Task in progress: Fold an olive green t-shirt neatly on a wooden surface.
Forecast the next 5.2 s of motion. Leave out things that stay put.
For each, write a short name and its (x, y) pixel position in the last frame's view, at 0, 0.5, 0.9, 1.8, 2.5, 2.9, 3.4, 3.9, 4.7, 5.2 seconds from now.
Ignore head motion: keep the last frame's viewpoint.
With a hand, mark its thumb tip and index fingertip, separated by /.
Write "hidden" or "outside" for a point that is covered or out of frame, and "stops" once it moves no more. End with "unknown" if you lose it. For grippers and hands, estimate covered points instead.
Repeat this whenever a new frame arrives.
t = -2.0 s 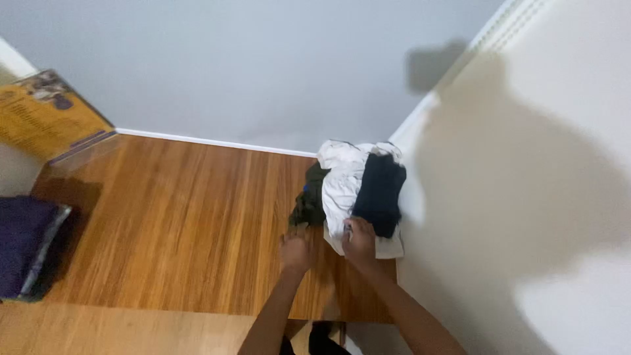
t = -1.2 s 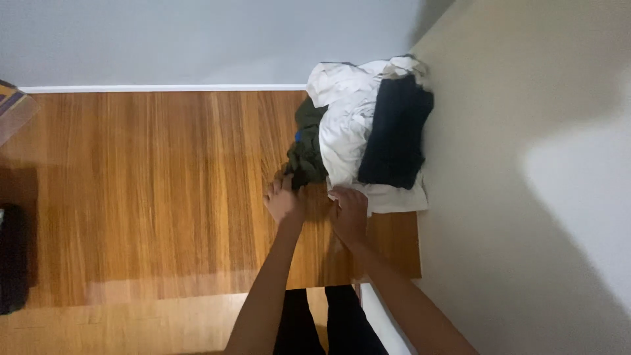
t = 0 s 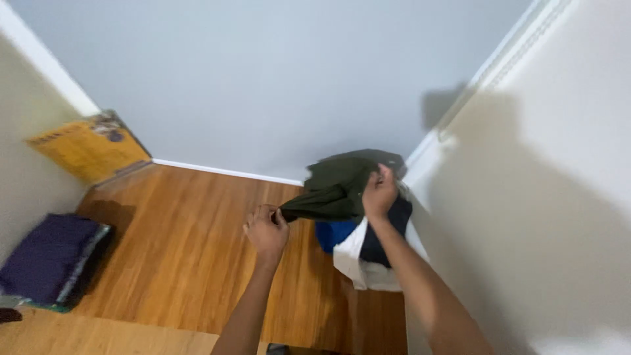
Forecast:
olive green t-shirt: (340, 187) (302, 210) (274, 228) (261, 241) (242, 235) (224, 243) (225, 249) (220, 244) (221, 245) (204, 247)
left hand: (278, 211)/(275, 212) (202, 209)/(199, 211) (197, 242)/(197, 247) (245, 230)/(242, 220) (187, 230)/(176, 240) (144, 241)/(146, 249) (174, 252)/(175, 250) (159, 250)/(159, 242) (146, 245)/(147, 243) (135, 240)/(133, 241)
right hand: (374, 172)/(379, 164) (371, 139)/(377, 133) (295, 168)/(293, 161) (275, 241)/(279, 223) (298, 190)/(292, 177) (269, 190)/(272, 193) (256, 193)/(263, 185) (265, 185)/(267, 184) (252, 203)/(259, 201) (233, 198)/(237, 190)

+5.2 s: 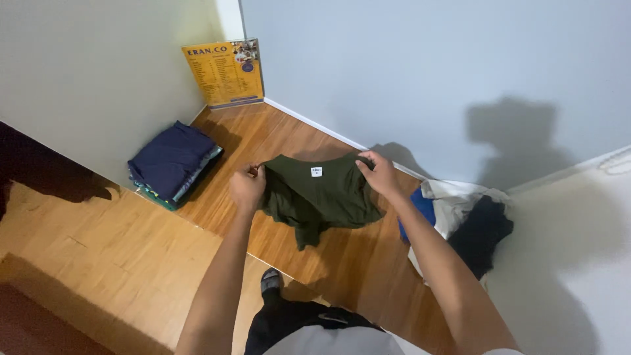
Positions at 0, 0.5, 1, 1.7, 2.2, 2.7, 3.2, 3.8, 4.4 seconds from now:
olive green t-shirt: (315, 194) (313, 199) (302, 213) (298, 219) (293, 223) (292, 225) (296, 236) (303, 234) (305, 229)
left hand: (262, 166)/(258, 166) (261, 176)/(256, 175) (271, 183)/(267, 184) (236, 213)/(230, 215) (250, 223)/(241, 227) (275, 255)/(276, 244) (288, 268)/(285, 262) (276, 264)/(273, 261) (276, 262)/(274, 260)
right hand: (358, 161)/(361, 155) (351, 166)/(357, 165) (330, 201)/(334, 195) (276, 258)/(274, 252) (275, 267)/(268, 263) (325, 211)/(322, 208) (350, 221)/(351, 215) (363, 215)/(371, 216) (395, 200)/(398, 206)

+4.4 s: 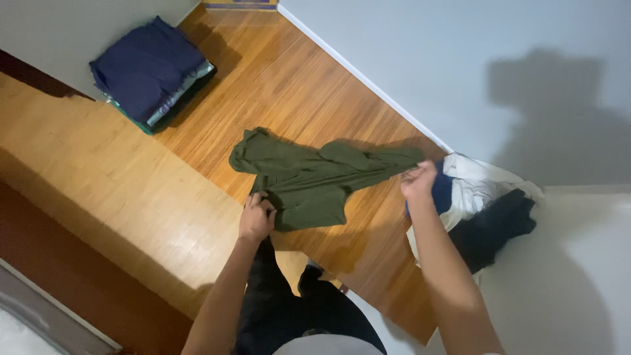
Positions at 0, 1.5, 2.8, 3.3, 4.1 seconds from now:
olive green t-shirt: (311, 179) (307, 171) (312, 169) (312, 169) (303, 139)
left hand: (274, 212)/(272, 209) (253, 145)/(237, 131) (281, 207)/(276, 176) (281, 203)/(274, 162) (270, 171)/(265, 128)
right hand: (419, 162)/(420, 169) (333, 152)/(332, 139) (344, 180)/(351, 161) (342, 163)/(350, 142) (335, 133)/(348, 112)

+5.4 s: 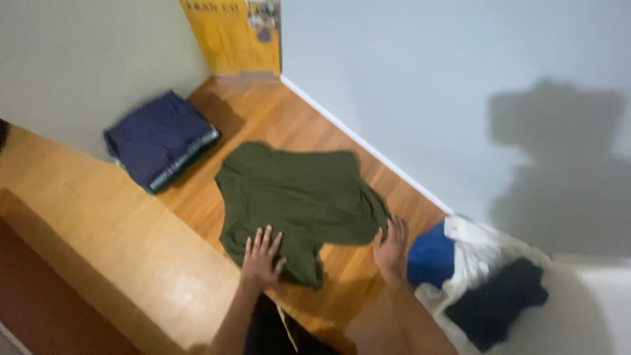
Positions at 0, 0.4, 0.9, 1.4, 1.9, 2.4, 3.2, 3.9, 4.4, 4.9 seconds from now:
right hand: (380, 229)/(390, 218) (376, 233)/(385, 222) (382, 235)/(393, 222) (386, 241)/(389, 232) (382, 231)/(385, 222) (382, 237)/(384, 223) (386, 235)/(393, 220) (380, 240)/(382, 221) (378, 242)/(373, 221) (374, 237)/(378, 212)

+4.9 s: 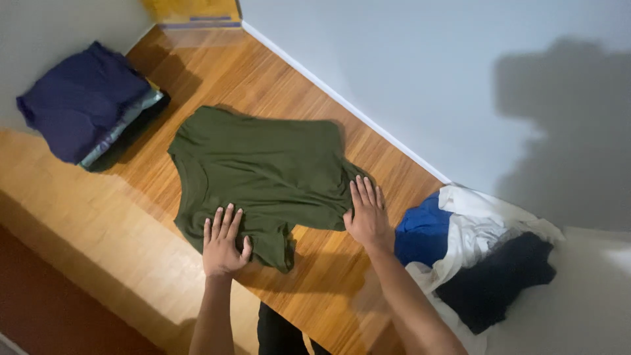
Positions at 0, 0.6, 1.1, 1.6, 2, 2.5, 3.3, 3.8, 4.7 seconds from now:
left hand: (246, 236)/(239, 209) (284, 185)/(284, 173) (331, 146)/(322, 134) (280, 147)/(279, 141) (307, 140)/(303, 137) (299, 152)/(297, 148) (339, 115)/(342, 109) (254, 150)/(249, 130) (262, 211)/(242, 190)
right hand: (351, 210)/(354, 182) (357, 203)/(358, 185) (359, 205)/(362, 183) (360, 203)/(369, 181) (362, 202)/(369, 182) (360, 202)/(368, 181) (360, 204)/(369, 183) (358, 202)/(367, 182) (355, 203)/(364, 185)

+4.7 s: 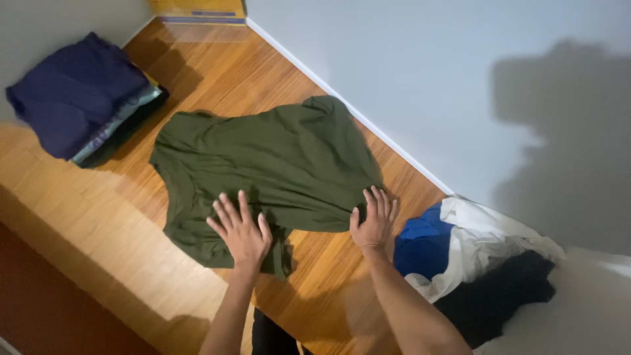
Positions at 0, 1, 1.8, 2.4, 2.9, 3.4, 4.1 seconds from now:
left hand: (260, 215)/(240, 192) (269, 279)/(260, 258) (239, 231)/(218, 213) (215, 268)/(220, 249) (217, 222)/(211, 215) (210, 167)/(200, 160) (193, 188)/(190, 186)
right hand: (356, 208)/(366, 190) (357, 218)/(354, 209) (355, 226)/(358, 195) (369, 227)/(360, 216) (366, 185)/(370, 185) (371, 162)/(376, 161) (348, 170)/(353, 166)

